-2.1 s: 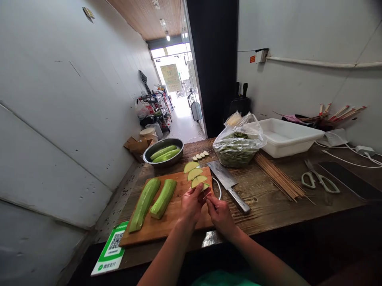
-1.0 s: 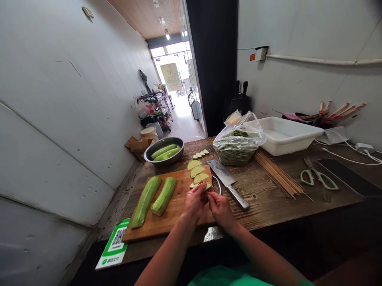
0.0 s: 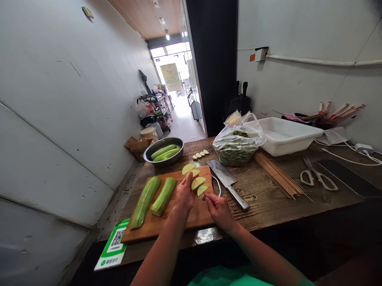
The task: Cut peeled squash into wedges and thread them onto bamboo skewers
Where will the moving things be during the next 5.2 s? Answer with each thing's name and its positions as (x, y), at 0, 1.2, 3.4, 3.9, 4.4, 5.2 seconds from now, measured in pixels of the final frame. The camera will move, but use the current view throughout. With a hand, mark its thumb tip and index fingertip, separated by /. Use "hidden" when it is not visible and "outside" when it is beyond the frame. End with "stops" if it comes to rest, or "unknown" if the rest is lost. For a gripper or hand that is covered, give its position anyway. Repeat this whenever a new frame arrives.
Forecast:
bamboo skewer with squash wedges: (196, 179) (195, 181) (286, 111) (273, 133) stops
left hand: (194, 174)/(196, 174) (185, 169)/(188, 168) unknown
right hand: (206, 198)/(202, 203) (206, 200)/(201, 205) (298, 121)/(299, 122) (270, 130)/(273, 128) unknown

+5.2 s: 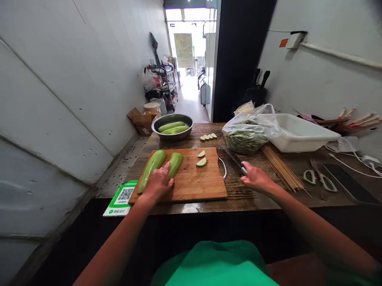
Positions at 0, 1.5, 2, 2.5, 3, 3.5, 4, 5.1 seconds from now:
steel cleaver: (234, 160) (186, 148) (186, 145) (188, 144) (188, 148) (188, 150) stops
shorter peeled squash half: (174, 166) (179, 154) (178, 155) (179, 153) (179, 153) (178, 155) (179, 157) (178, 158)
left hand: (173, 178)/(171, 163) (182, 169)/(184, 163) (182, 164)/(186, 165) stops
right hand: (244, 178)/(242, 166) (212, 163)/(208, 166) (208, 158)/(207, 163) (209, 157)/(208, 162) (212, 162)/(211, 165) (211, 163)/(210, 167) (213, 164)/(211, 168) (212, 167)/(210, 169)

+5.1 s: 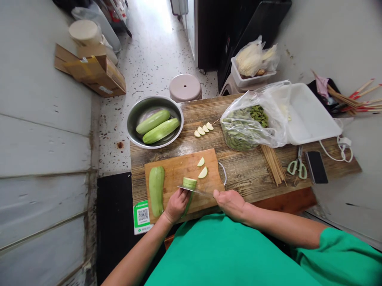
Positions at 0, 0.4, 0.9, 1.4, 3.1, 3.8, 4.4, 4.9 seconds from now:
shorter peeled squash half: (186, 199) (187, 199) (186, 200) (186, 200) (185, 208) stops
left hand: (188, 198)/(193, 193) (187, 201)/(192, 195) (187, 201)/(192, 196) (187, 202)/(193, 195) (188, 185)/(188, 184) (186, 206)/(191, 200) stops
right hand: (221, 198)/(219, 198) (220, 197)/(218, 198) (220, 202)/(219, 202) (218, 198)/(216, 198) (221, 203)/(220, 205) (221, 207)/(219, 208) (218, 202)/(217, 202) (220, 205)/(218, 203)

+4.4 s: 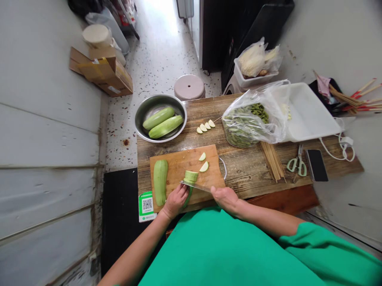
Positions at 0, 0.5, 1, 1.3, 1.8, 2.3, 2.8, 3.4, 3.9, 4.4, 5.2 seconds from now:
steel cleaver: (196, 186) (196, 187) (194, 189) (195, 189) (196, 188) (199, 190) (195, 191) (194, 192) (194, 191) (195, 190) (195, 194)
left hand: (186, 195)/(192, 190) (186, 195)/(192, 190) (186, 196)/(191, 192) (186, 197)/(191, 192) (186, 197)/(191, 192) (196, 184)/(191, 191) (183, 200)/(186, 196) (186, 200)/(190, 195) (186, 200)/(190, 195) (184, 200)/(187, 196) (179, 205)/(183, 199)
right hand: (217, 193)/(216, 193) (219, 195)/(217, 194) (219, 196)/(217, 198) (219, 197)/(217, 198) (216, 195)/(215, 194) (218, 195)/(216, 194) (220, 199)/(218, 199) (219, 200)/(217, 200) (218, 200)/(217, 200) (216, 197)/(214, 195) (219, 201)/(217, 202)

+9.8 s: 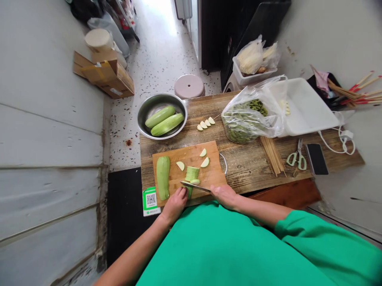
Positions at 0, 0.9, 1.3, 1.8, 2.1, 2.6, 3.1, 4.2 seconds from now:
left hand: (187, 197)/(190, 192) (186, 199)/(191, 193) (186, 199)/(190, 194) (186, 199)/(190, 194) (187, 199)/(189, 196) (186, 201)/(190, 195) (186, 200)/(189, 197) (186, 201)/(187, 202)

